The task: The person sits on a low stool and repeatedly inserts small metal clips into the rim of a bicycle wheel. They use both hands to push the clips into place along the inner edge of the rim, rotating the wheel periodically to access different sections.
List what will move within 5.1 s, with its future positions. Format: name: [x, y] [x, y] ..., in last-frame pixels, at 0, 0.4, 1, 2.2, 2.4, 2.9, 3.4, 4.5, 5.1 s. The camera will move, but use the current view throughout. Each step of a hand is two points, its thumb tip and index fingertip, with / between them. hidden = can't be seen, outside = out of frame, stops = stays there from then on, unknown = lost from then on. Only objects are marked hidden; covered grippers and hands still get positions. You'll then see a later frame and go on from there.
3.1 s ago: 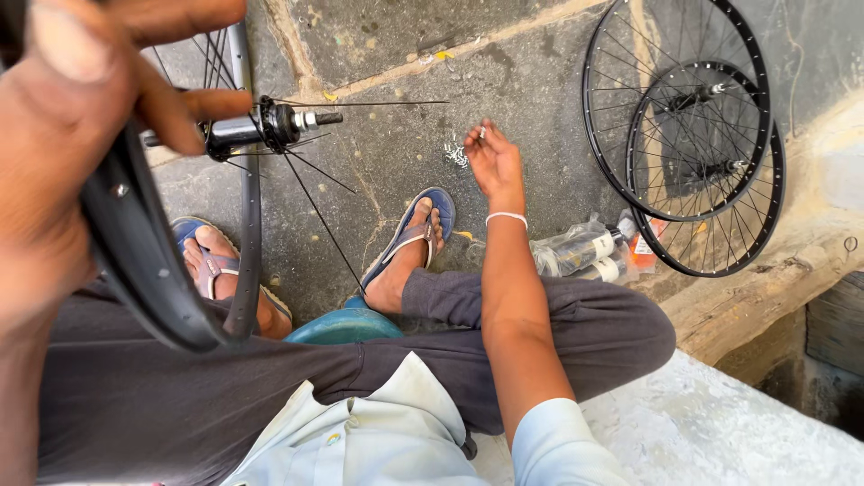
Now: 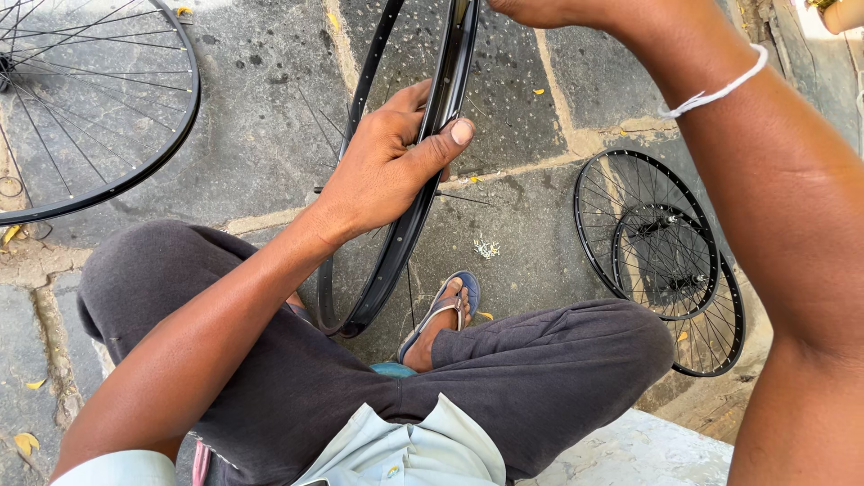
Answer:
black bicycle wheel with loose spokes: [398, 169] [396, 163] [369, 167] [365, 162] [365, 163] [365, 168] [378, 172] hidden [342, 129]
left hand: [464, 132]/[436, 174] [463, 124]/[437, 163] [450, 108]/[448, 117] [447, 116]/[447, 113] [453, 124]/[451, 116] [452, 114]/[446, 112] [451, 120]/[434, 128] unknown

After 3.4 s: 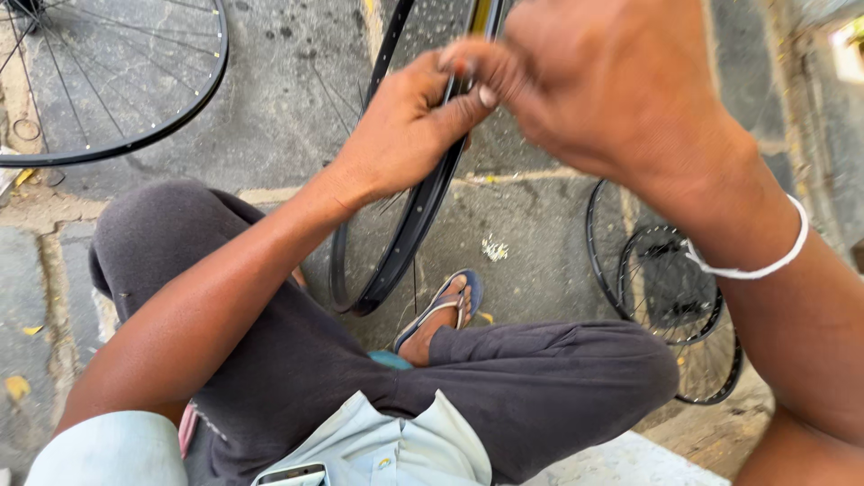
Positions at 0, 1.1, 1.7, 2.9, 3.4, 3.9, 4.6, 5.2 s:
black bicycle wheel with loose spokes: [412, 149] hidden [374, 102] [411, 81] [370, 87] [381, 88] [399, 98] [388, 150]
right hand: [471, 53]/[507, 56] [398, 159]/[402, 162] [371, 141]/[378, 149] [400, 141]/[396, 118] [372, 129]/[377, 137] [378, 125]/[381, 124] [404, 95]/[383, 94] [510, 235]/[510, 238]

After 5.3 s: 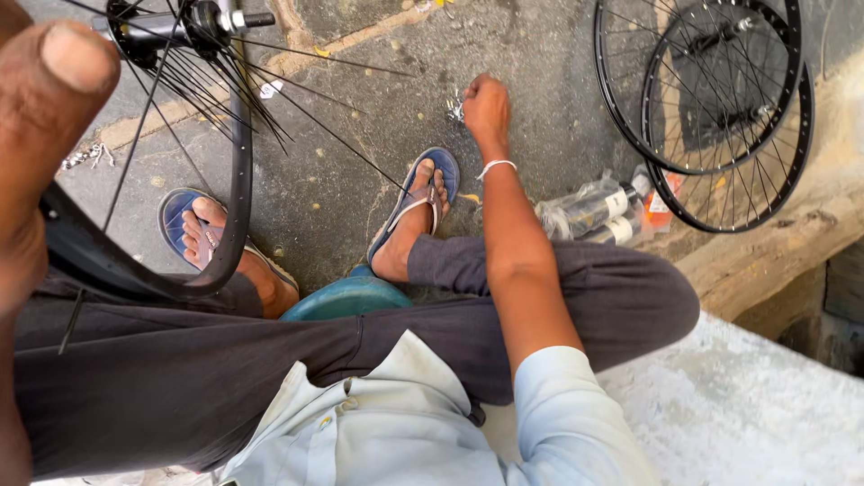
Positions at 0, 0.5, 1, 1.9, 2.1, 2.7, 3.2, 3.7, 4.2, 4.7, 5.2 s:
black bicycle wheel with loose spokes: [155, 88] [9, 112] outside [2, 212] outside [74, 78] outside [81, 6] [33, 172] outside [71, 181]
left hand: [93, 92]/[107, 73] [132, 108]/outside [167, 166]/[26, 76] [191, 155]/[74, 58] [184, 162]/[67, 62] [81, 59]/outside [165, 160]/[18, 107] [200, 135]/[74, 53] [48, 144]/[14, 198] [54, 110]/outside [181, 179]/[39, 117]
right hand: [473, 92]/[476, 93] outside unknown

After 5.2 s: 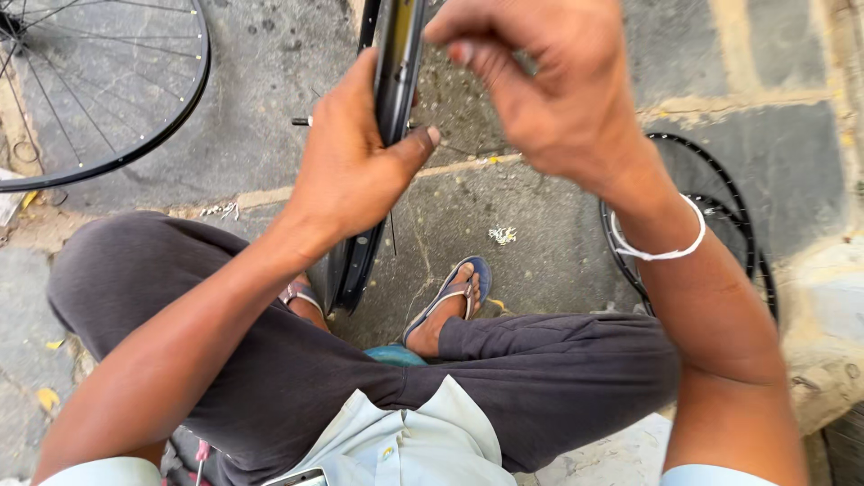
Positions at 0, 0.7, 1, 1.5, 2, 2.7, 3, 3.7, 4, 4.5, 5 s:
black bicycle wheel with loose spokes: [385, 121] [340, 141] [342, 137] [337, 142] [348, 141] [347, 140] [347, 139] [353, 82] [330, 93] stops
small silver spoke nipple: hidden [396, 84] [410, 67] hidden hidden hidden [382, 37] hidden hidden hidden hidden
left hand: [431, 132]/[397, 91] [428, 142]/[401, 93] [427, 143]/[398, 96] [423, 137]/[390, 91] [426, 138]/[411, 86] [427, 138]/[407, 89] [408, 109]/[373, 73] [395, 125]/[353, 86] [400, 122]/[359, 88] [390, 112]/[348, 96] [386, 114]/[347, 94]
right hand: [479, 44]/[468, 41] [422, 78]/[392, 67] [415, 90]/[429, 70] [389, 100]/[420, 66] [389, 96]/[461, 64] [394, 88]/[443, 55] [439, 41]/[437, 56] [353, 126]/[341, 108] [345, 108]/[352, 120] [343, 124]/[351, 116] [356, 125]/[360, 120]

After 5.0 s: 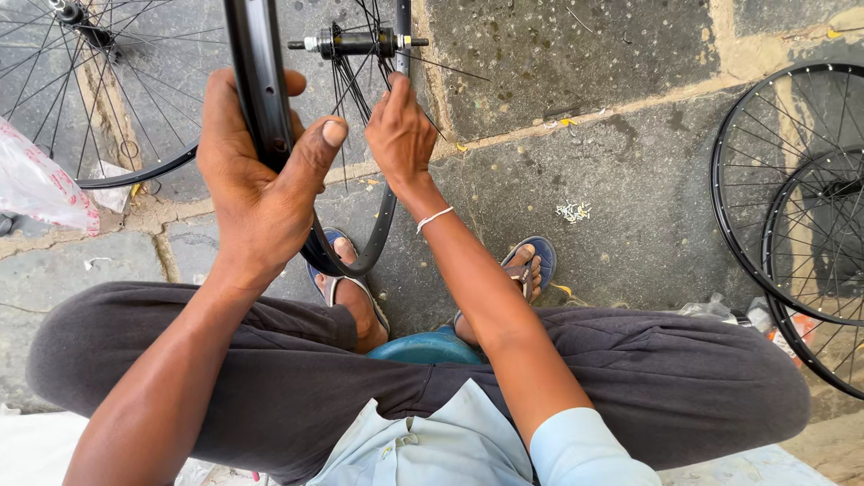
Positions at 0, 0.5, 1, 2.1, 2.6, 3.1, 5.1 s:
black bicycle wheel with loose spokes: [317, 70] [322, 68] [296, 72] [307, 172] [282, 172] [259, 138] [318, 200]
left hand: [338, 123]/[291, 101] [345, 132]/[297, 104] [332, 136]/[296, 84] [322, 165]/[314, 157] [278, 171]/[314, 122] [329, 166]/[275, 125] [388, 200]/[342, 178]
right hand: [385, 96]/[390, 89] [373, 83]/[382, 100] [373, 101]/[362, 98] [519, 86]/[511, 100] [562, 198]/[566, 192] [554, 112]/[560, 111] [618, 43]/[626, 45]

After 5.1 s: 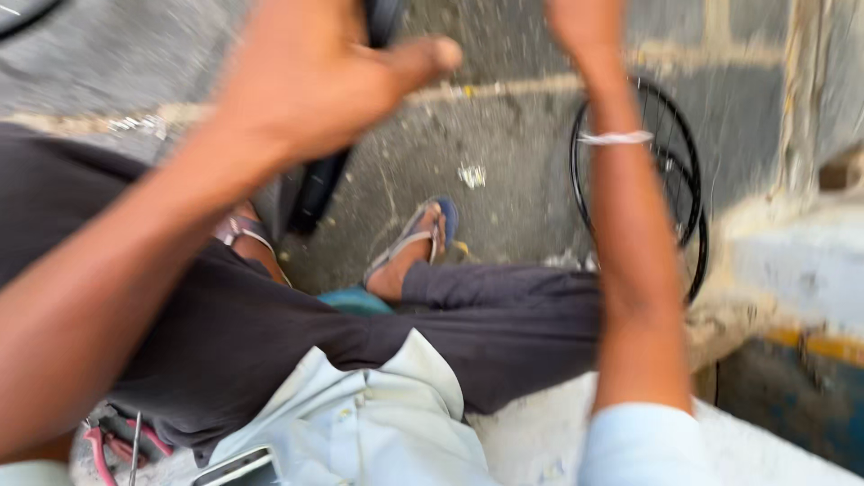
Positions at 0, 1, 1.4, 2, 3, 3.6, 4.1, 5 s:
black bicycle wheel with loose spokes: [344, 61] outside [340, 14] [327, 13] [337, 62] [396, 48] stops
small silver spoke nipple: hidden outside [403, 37] hidden hidden hidden hidden hidden
left hand: [438, 66]/[370, 42] [423, 66]/[388, 7] [433, 69]/[399, 17] [421, 65]/[416, 16] outside/[358, 21] [356, 41]/outside [346, 39]/outside [353, 35]/outside
right hand: outside/[560, 0] outside [427, 39]/outside [415, 54]/[407, 15] [373, 6]/[332, 7] [318, 49]/[268, 5] [338, 33]/[277, 47] [322, 38]/[277, 22]

